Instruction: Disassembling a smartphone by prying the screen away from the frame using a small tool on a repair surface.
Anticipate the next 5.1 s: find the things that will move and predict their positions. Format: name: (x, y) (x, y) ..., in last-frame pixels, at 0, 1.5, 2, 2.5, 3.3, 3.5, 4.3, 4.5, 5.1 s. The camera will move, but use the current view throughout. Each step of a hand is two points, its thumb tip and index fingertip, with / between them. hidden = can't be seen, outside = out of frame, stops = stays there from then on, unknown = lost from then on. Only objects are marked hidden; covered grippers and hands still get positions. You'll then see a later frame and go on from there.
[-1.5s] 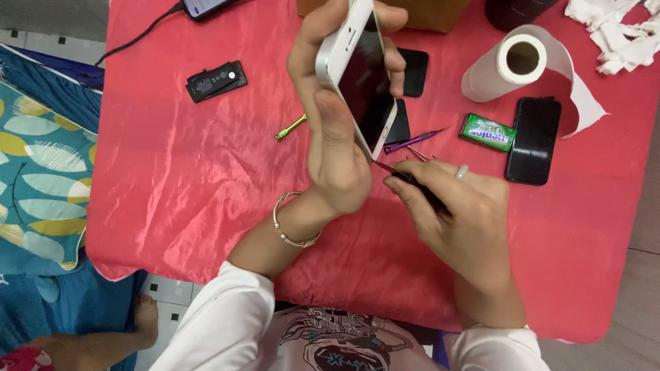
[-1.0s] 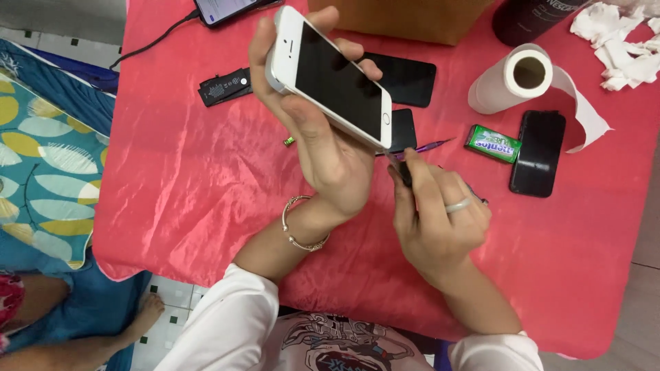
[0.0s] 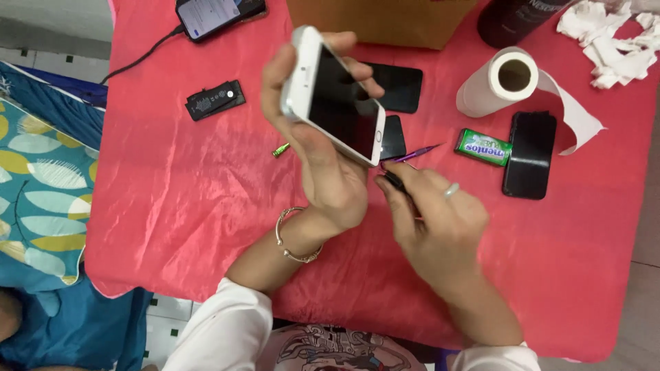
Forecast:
white smartphone: (338, 98) (350, 107) (354, 106) (338, 115) (389, 118) (376, 116) (346, 108) (364, 107) (399, 114)
black-handled flat pry tool: (395, 181) (401, 187) (398, 183) (397, 183) (418, 193) (415, 194) (388, 189) (403, 188) (416, 183)
left hand: (299, 130)/(290, 43) (313, 141)/(309, 58) (331, 137)/(311, 61) (331, 161)/(287, 93) (370, 160)/(370, 82) (354, 157)/(348, 74) (326, 140)/(304, 63) (334, 139)/(336, 51) (376, 153)/(398, 68)
right hand: (389, 182)/(390, 164) (384, 189)/(388, 180) (389, 180)/(394, 167) (402, 181)/(404, 153) (395, 191)/(405, 183) (390, 202)/(406, 176) (393, 193)/(388, 163) (387, 194)/(396, 156) (407, 189)/(418, 152)

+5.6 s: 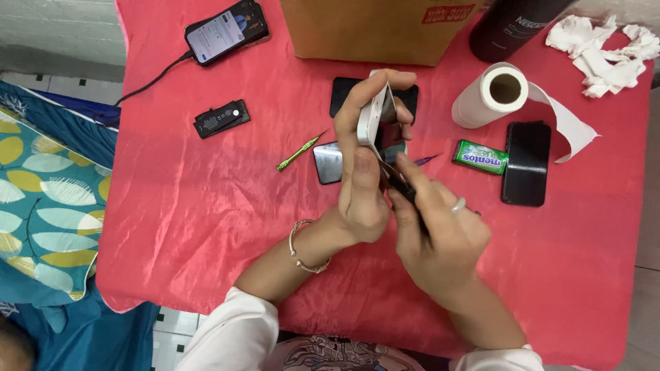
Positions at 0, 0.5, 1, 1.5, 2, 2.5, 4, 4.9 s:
white smartphone: (382, 129) (381, 128) (379, 129) (378, 135) (371, 130) (372, 126) (339, 126) (321, 125)
black-handled flat pry tool: (400, 183) (393, 191) (399, 194) (396, 193) (399, 199) (408, 195) (392, 209) (375, 205)
left hand: (365, 149)/(376, 79) (365, 150)/(363, 78) (354, 149)/(364, 77) (348, 153)/(367, 91) (338, 145)/(352, 76) (329, 134)/(348, 65) (282, 134)/(305, 67) (254, 135)/(272, 66)
right hand: (395, 193)/(405, 159) (404, 192)/(401, 165) (391, 197)/(396, 164) (394, 197)/(393, 165) (391, 202)/(390, 172) (401, 203)/(407, 183) (394, 211)/(395, 194) (378, 203)/(379, 182)

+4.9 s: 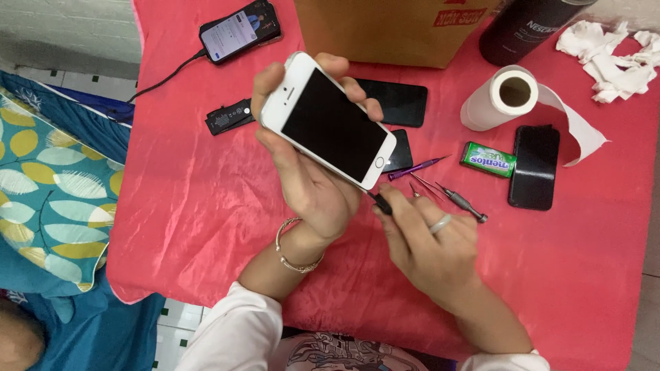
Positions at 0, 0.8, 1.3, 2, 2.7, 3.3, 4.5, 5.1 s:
white smartphone: (330, 123) (337, 125) (343, 133) (350, 133) (349, 142) (354, 141) (348, 130) (349, 132)
black-handled flat pry tool: (383, 204) (384, 202) (386, 204) (392, 203) (386, 217) (380, 222) (386, 208) (385, 208)
left hand: (263, 132)/(283, 62) (278, 144)/(296, 73) (293, 154)/(294, 89) (310, 148)/(319, 82) (305, 168)/(318, 101) (302, 162)/(328, 99) (307, 145)/(325, 82) (305, 148)/(322, 87)
right hand: (385, 202)/(388, 181) (387, 199)/(392, 182) (393, 204)/(397, 186) (390, 200)/(396, 190) (387, 217)/(396, 197) (383, 225)/(388, 195) (387, 209)/(389, 188) (384, 205)/(392, 179)

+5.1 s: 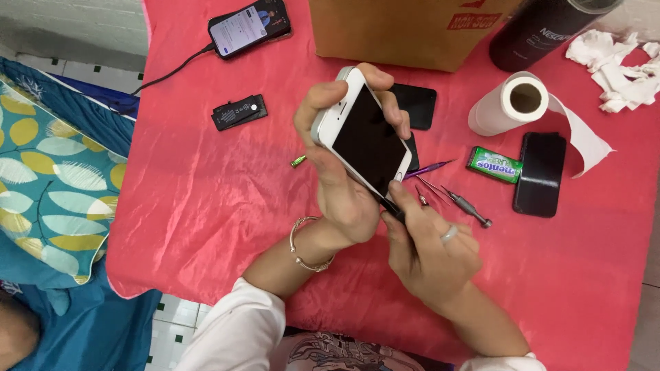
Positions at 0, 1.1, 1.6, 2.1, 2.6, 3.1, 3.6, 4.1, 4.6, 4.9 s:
white smartphone: (366, 135) (373, 128) (378, 134) (384, 135) (448, 137) (432, 197) (413, 197) (363, 177) (359, 164) (354, 156)
black-handled flat pry tool: (394, 210) (402, 196) (396, 204) (403, 204) (446, 202) (466, 200) (483, 180) (421, 220) (419, 224) (411, 221)
left hand: (322, 150)/(340, 89) (345, 151)/(342, 87) (341, 148)/(362, 83) (349, 145)/(375, 86) (422, 148)/(488, 109) (460, 158)/(496, 154) (396, 124)/(451, 197) (314, 168)/(377, 143) (311, 158)/(377, 134) (309, 144)/(375, 135)
right hand: (392, 207)/(402, 181) (401, 196)/(407, 174) (395, 203)/(404, 177) (398, 208)/(406, 184) (439, 207)/(449, 183) (449, 214)/(459, 181) (458, 191)/(463, 193) (420, 225)/(418, 210) (416, 235)/(414, 207) (400, 235)/(410, 199)

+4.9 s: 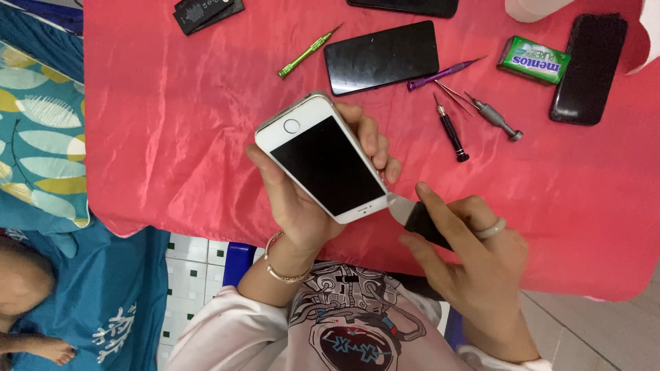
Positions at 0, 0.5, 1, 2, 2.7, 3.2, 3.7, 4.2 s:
white smartphone: (324, 160) (312, 188) (312, 204) (305, 211) (328, 197) (336, 193) (311, 189) (329, 198)
black-handled flat pry tool: (422, 221) (411, 241) (401, 245) (390, 257) (392, 227) (393, 224) (411, 246) (392, 241)
left hand: (245, 148)/(356, 116) (232, 176)/(338, 159) (230, 202)/(343, 182) (233, 194)/(332, 200) (258, 206)/(370, 175) (270, 184)/(369, 174) (235, 180)/(335, 160) (256, 190)/(361, 179)
right hand: (406, 237)/(420, 190) (410, 248)/(407, 214) (401, 250)/(400, 219) (390, 261)/(392, 229) (390, 234)/(389, 204) (395, 231)/(394, 207) (408, 254)/(410, 228) (392, 248)/(393, 220)

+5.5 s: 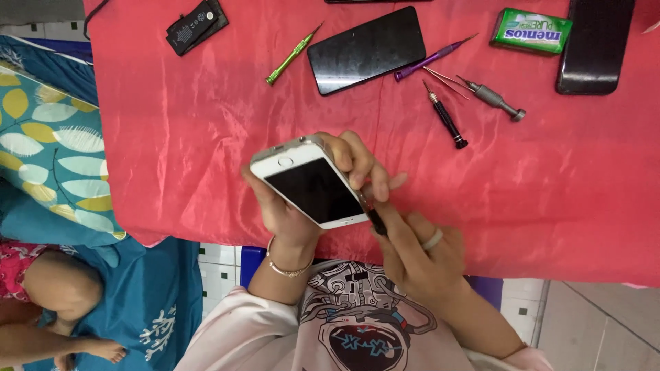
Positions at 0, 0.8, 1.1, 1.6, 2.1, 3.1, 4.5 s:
white smartphone: (310, 185) (315, 190) (321, 194) (333, 210) (325, 195) (321, 205) (337, 205)
black-handled flat pry tool: (376, 221) (384, 225) (385, 221) (393, 219) (379, 214) (391, 226) (388, 216)
left hand: (243, 171)/(345, 172) (254, 157)/(348, 186) (247, 192)/(356, 184) (307, 252)/(381, 189) (258, 211)/(358, 179) (255, 193)/(355, 203) (273, 214)/(378, 193)
right hand: (379, 225)/(384, 202) (383, 236)/(379, 217) (387, 227)/(389, 201) (395, 225)/(395, 200) (382, 218)/(384, 198) (394, 233)/(386, 229) (390, 228)/(389, 209)

